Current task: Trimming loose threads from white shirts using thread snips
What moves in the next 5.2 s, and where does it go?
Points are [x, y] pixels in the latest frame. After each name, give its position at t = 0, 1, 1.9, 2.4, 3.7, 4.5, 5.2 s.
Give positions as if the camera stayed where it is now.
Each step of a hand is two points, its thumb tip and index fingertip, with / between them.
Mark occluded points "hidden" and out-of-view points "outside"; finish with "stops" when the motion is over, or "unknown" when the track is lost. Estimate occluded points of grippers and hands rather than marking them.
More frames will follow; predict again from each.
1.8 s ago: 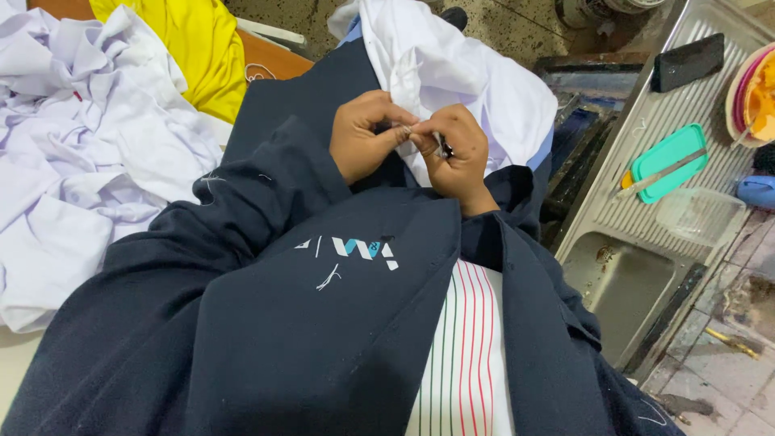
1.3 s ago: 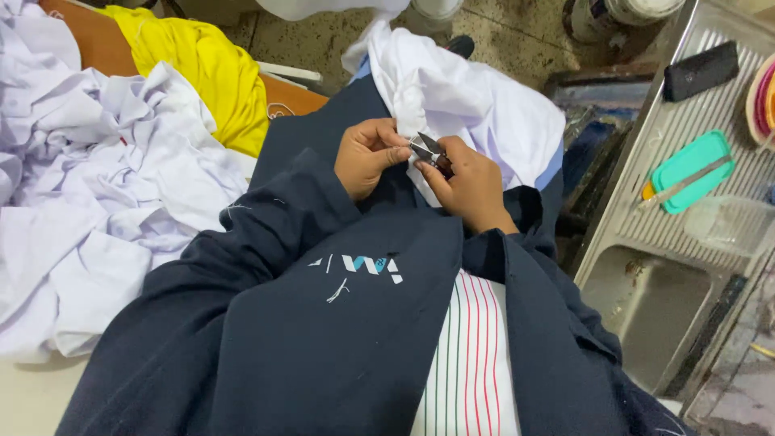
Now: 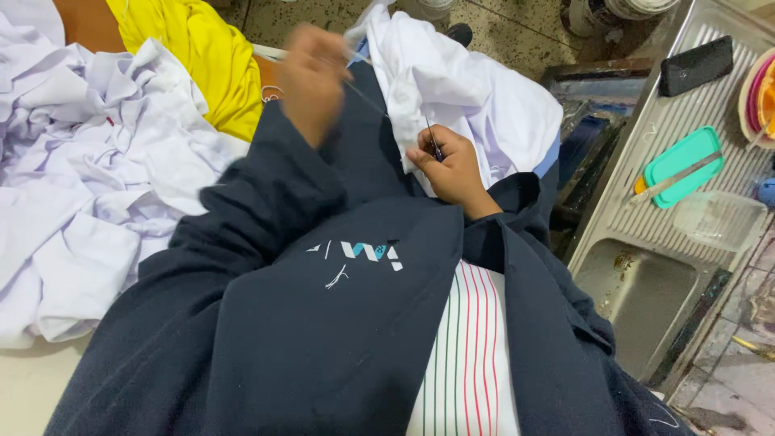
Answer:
metal thread snips: [435, 145] [414, 150] [443, 144] [449, 124] [447, 155] [423, 165] [423, 155]
left hand: [329, 41]/[344, 52] [396, 57]/[385, 63] [397, 132]/[399, 122] [374, 156]/[385, 159] [404, 157]/[401, 162] [411, 164]/[405, 170] [407, 165]/[397, 172]
right hand: [411, 151]/[425, 154] [400, 162]/[420, 164] [411, 150]/[421, 136] [421, 122]/[431, 138] [435, 170]/[440, 148] [426, 184]/[442, 178] [421, 170]/[439, 165]

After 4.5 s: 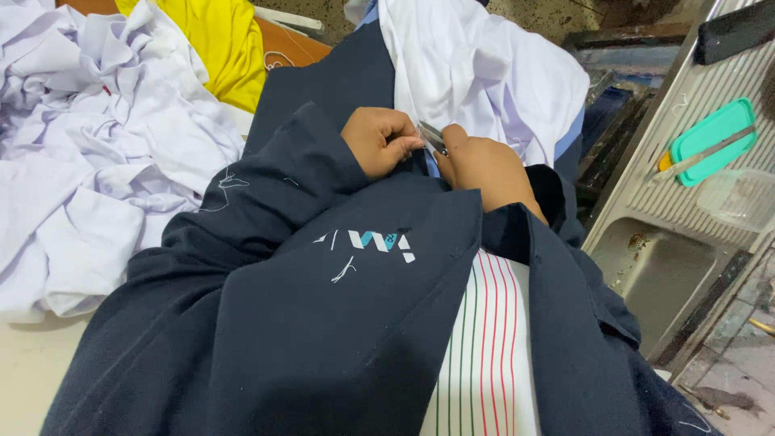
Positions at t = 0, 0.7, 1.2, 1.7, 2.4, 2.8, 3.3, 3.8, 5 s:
white collared shirt: [484, 75] [484, 77] [489, 80] [490, 96] [483, 70] [482, 61] [480, 58] [480, 63] [474, 71]
metal thread snips: [436, 140] [436, 129] [481, 115] [577, 137] [509, 99] [490, 114] [457, 120] [449, 118] [595, 155]
left hand: [423, 140]/[416, 146] [419, 141]/[408, 149] [418, 131]/[403, 140] [360, 57]/[330, 12] [438, 107]/[443, 115] [439, 104]/[437, 104] [431, 107]/[434, 95] [427, 106]/[431, 93] outside
right hand: [439, 161]/[456, 155] [434, 146]/[453, 141] [465, 125]/[484, 116] [561, 132]/[566, 138] [479, 95]/[481, 110] [466, 110]/[470, 120] [442, 131]/[457, 120] [437, 121]/[449, 122] [581, 143]/[561, 155]

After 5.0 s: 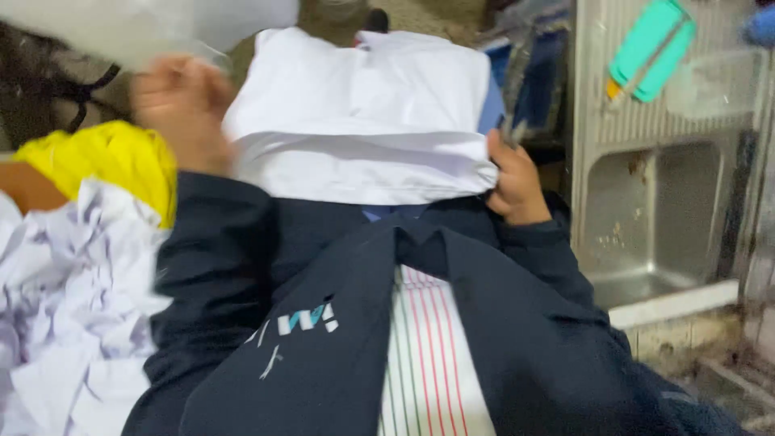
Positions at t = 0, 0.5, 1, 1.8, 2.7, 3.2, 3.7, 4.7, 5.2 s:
white collared shirt: [363, 115] [361, 103] [371, 120] [368, 120] [366, 122] [367, 122] [360, 125] [351, 110] [343, 103]
metal thread snips: [509, 137] [519, 126] [545, 116] [561, 127] [567, 136] [567, 132] [575, 125] [286, 150] [281, 144]
left hand: [204, 65]/[186, 70] [413, 117]/[445, 87] [197, 156]/[191, 147] [174, 131]/[199, 124] [176, 129]/[194, 97] [188, 119]/[170, 83] [216, 168]/[228, 141] [267, 146]/[274, 139] [279, 150]/[281, 135]
right hand: [490, 132]/[479, 150] [507, 117]/[474, 122] [525, 118]/[522, 131] [549, 116]/[551, 139] [566, 127]/[546, 115] [560, 132]/[544, 116] [535, 138]/[539, 125] [271, 167]/[287, 146] [270, 151]/[290, 146]

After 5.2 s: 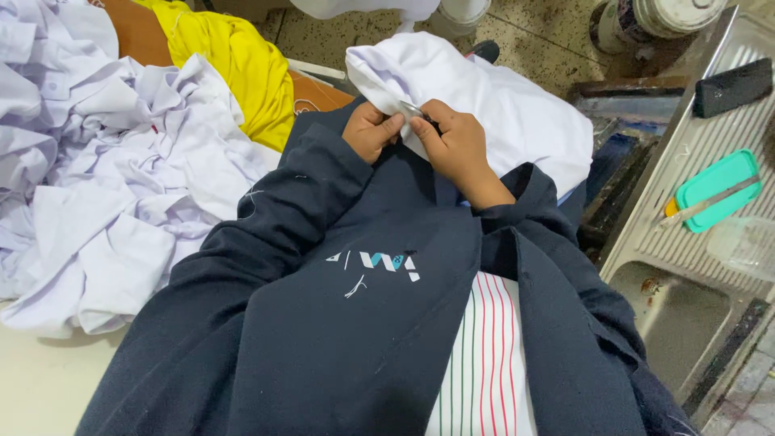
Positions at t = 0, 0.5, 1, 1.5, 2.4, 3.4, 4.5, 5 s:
metal thread snips: [419, 114] [425, 120] [425, 120] [421, 120] [423, 122] [436, 125] [429, 139] [433, 144]
left hand: [400, 118]/[408, 107] [411, 120]/[418, 109] [415, 129]/[419, 120] [418, 127]/[423, 117] [403, 117]/[405, 119] [379, 102]/[379, 88] [415, 142]/[416, 122] [421, 145]/[419, 125]
right hand: [411, 114]/[421, 119] [411, 122]/[421, 124] [410, 124]/[420, 125] [410, 120]/[420, 125] [416, 129]/[425, 130] [425, 130]/[435, 133] [417, 150]/[431, 139] [421, 152]/[432, 145]

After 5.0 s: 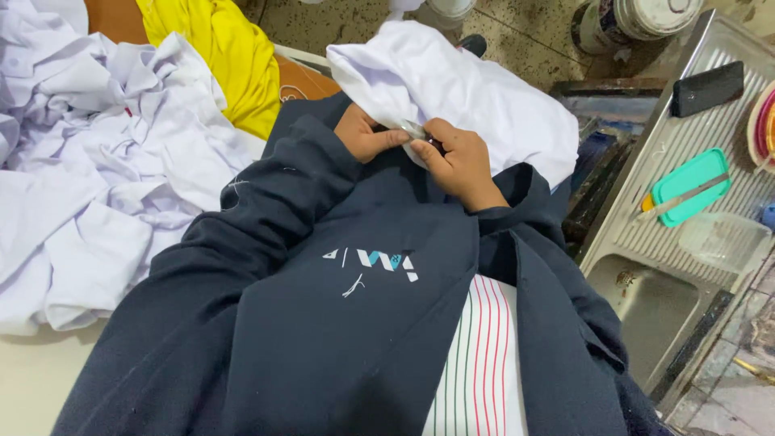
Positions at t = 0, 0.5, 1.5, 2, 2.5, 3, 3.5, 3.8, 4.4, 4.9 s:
white collared shirt: [466, 97] [465, 100] [479, 100] [454, 220] [438, 229] [437, 230] outside [531, 96] [452, 166] [459, 165]
metal thread snips: [424, 134] [424, 135] [568, 189] [567, 210] [565, 232] [583, 248] outside [684, 274] [584, 246] [598, 238]
left hand: [411, 136]/[410, 115] [418, 142]/[419, 126] outside outside [319, 108]/[323, 112] [326, 105]/[336, 115] outside [297, 66]/[304, 52] [298, 94]/[290, 89] [285, 99]/[286, 96]
right hand: [412, 143]/[422, 136] [414, 137]/[423, 141] [556, 195]/[561, 191] [680, 192]/[655, 175] [542, 230]/[545, 248] [568, 242]/[573, 250] outside [655, 265]/[666, 260] [569, 236]/[568, 238] [583, 228]/[581, 217]

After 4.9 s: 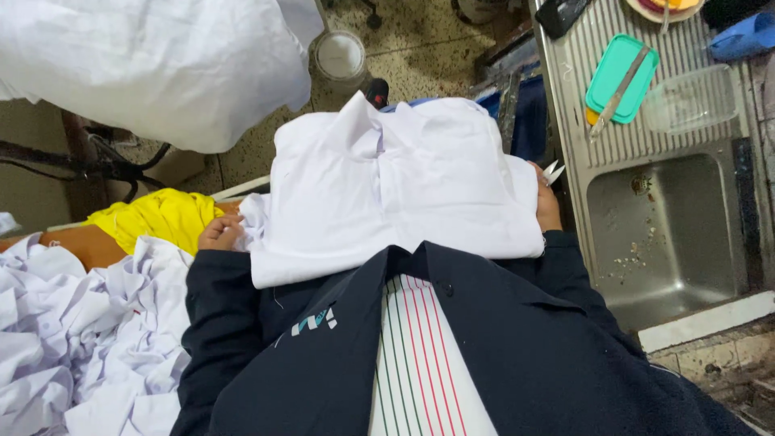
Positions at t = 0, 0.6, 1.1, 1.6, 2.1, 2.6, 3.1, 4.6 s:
white collared shirt: [394, 191] [388, 193] [385, 190] [391, 188] [394, 190] [388, 189] [414, 181] [430, 156]
metal thread snips: [550, 176] [543, 172] [544, 170] [552, 200] [576, 202] [606, 204] [656, 216] [502, 196]
left hand: [236, 227]/[236, 225] [229, 227]/[228, 235] [214, 241]/[216, 244] [204, 243]/[205, 243] [196, 261]/[197, 251] [131, 237]/[124, 233] [248, 171]/[229, 186] [481, 206]/[480, 196]
right hand: [531, 175]/[524, 167] [539, 174]/[529, 165] [552, 171]/[537, 169] [534, 202]/[529, 193] [559, 194]/[542, 198] [590, 192]/[589, 195] [633, 213]/[629, 220] [499, 204]/[512, 201]

